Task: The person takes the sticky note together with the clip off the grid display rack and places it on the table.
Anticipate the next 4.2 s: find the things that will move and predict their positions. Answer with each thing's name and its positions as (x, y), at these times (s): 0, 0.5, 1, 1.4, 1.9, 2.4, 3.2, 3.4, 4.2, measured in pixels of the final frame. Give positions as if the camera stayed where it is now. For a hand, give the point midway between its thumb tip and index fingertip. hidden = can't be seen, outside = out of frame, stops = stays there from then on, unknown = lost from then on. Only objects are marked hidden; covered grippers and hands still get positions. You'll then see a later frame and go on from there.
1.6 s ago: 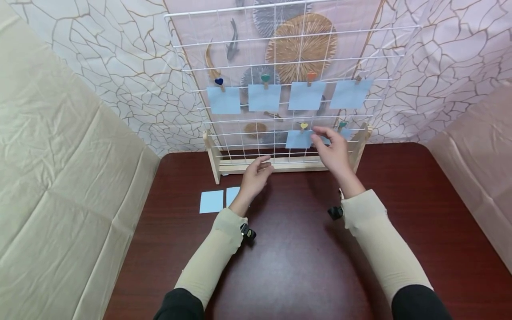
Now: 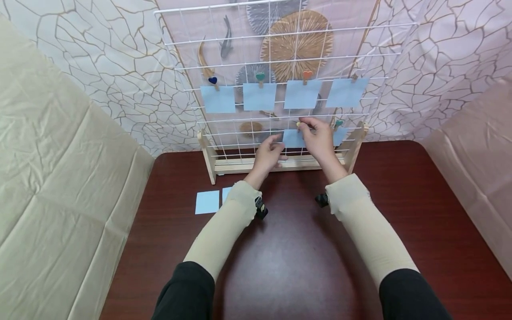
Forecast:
light blue sticky note: (294, 139) (293, 139) (292, 141) (292, 143) (290, 148) (284, 152) (278, 160) (276, 162) (271, 171)
yellow heart clip: (299, 125) (299, 126) (299, 126) (302, 127) (307, 132) (309, 140) (322, 154) (324, 156) (337, 168)
left hand: (288, 139) (290, 140) (290, 140) (286, 143) (283, 147) (277, 153) (271, 161) (270, 164) (265, 172)
right hand: (304, 121) (303, 123) (304, 124) (306, 123) (312, 127) (314, 135) (327, 150) (330, 152) (343, 163)

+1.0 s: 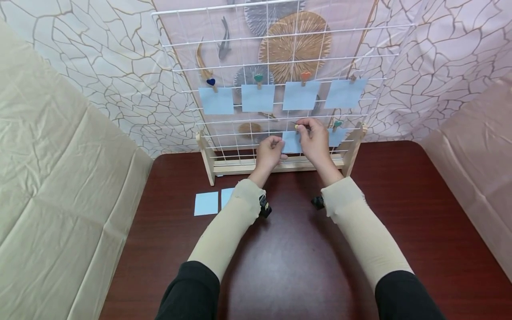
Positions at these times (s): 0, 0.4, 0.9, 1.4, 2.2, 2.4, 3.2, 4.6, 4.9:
light blue sticky note: (291, 142) (291, 144) (289, 149) (283, 154) (277, 161) (275, 164) (270, 172) (263, 186) (261, 188)
yellow heart clip: (298, 127) (300, 128) (305, 132) (308, 141) (320, 155) (323, 157) (336, 169) (355, 189) (355, 190)
left hand: (289, 141) (285, 144) (282, 148) (276, 154) (270, 162) (269, 165) (264, 173) (257, 185) (256, 185)
right hand: (303, 125) (305, 124) (310, 128) (313, 136) (326, 150) (329, 153) (342, 164) (359, 183) (359, 184)

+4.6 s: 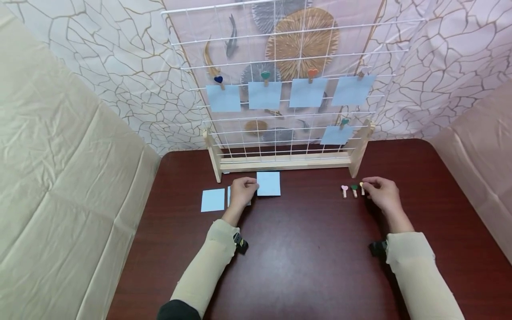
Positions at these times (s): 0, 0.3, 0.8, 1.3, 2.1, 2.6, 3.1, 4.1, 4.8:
left hand: (263, 182) (262, 183) (260, 183) (262, 187) (262, 191) (270, 186) (280, 179) (298, 164) (307, 154)
right hand: (366, 181) (366, 183) (366, 183) (364, 183) (366, 178) (367, 168) (365, 155) (360, 129) (358, 123)

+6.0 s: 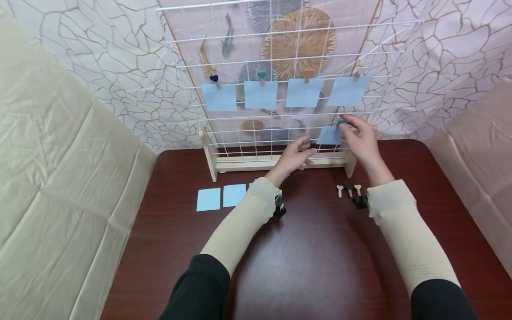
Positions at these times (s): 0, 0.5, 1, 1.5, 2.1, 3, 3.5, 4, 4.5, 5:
light blue sticky note: (330, 135) (330, 135) (333, 138) (334, 140) (332, 142) (319, 151) (315, 159) (307, 164) (302, 172) (297, 179)
teal heart clip: (339, 123) (340, 123) (340, 123) (340, 124) (342, 125) (353, 134) (357, 142) (359, 153) (359, 164) (363, 170)
left hand: (318, 142) (323, 142) (328, 140) (329, 141) (325, 142) (311, 150) (307, 157) (299, 163) (295, 170) (291, 176)
right hand: (345, 121) (345, 120) (344, 121) (344, 122) (346, 121) (358, 130) (362, 139) (364, 149) (365, 156) (369, 163)

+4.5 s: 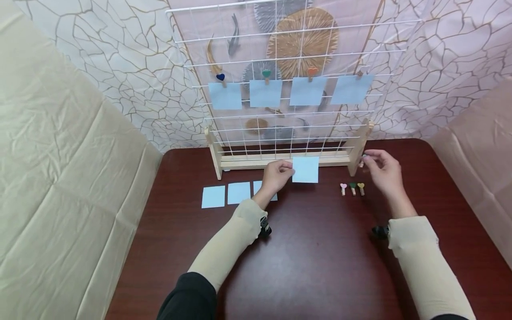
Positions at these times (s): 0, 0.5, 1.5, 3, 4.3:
light blue sticky note: (306, 170) (301, 177) (294, 187) (293, 189) (289, 190)
teal heart clip: (362, 162) (366, 168) (369, 178) (370, 186) (370, 187)
left hand: (298, 168) (294, 174) (291, 182) (284, 189) (271, 178)
right hand: (368, 154) (372, 161) (374, 172) (372, 180) (378, 171)

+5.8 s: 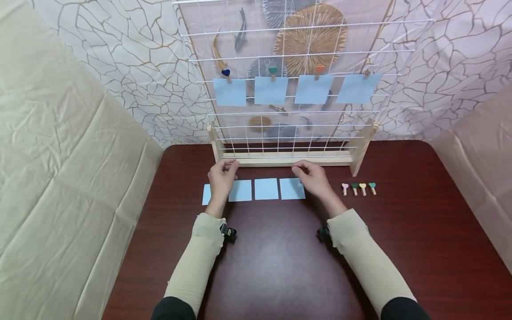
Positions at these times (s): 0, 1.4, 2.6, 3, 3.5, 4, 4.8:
left hand: (243, 160) (227, 131) (223, 110) (220, 104) (220, 97) (223, 96) (225, 98)
right hand: (297, 167) (259, 143) (248, 99) (239, 82) (231, 73) stops

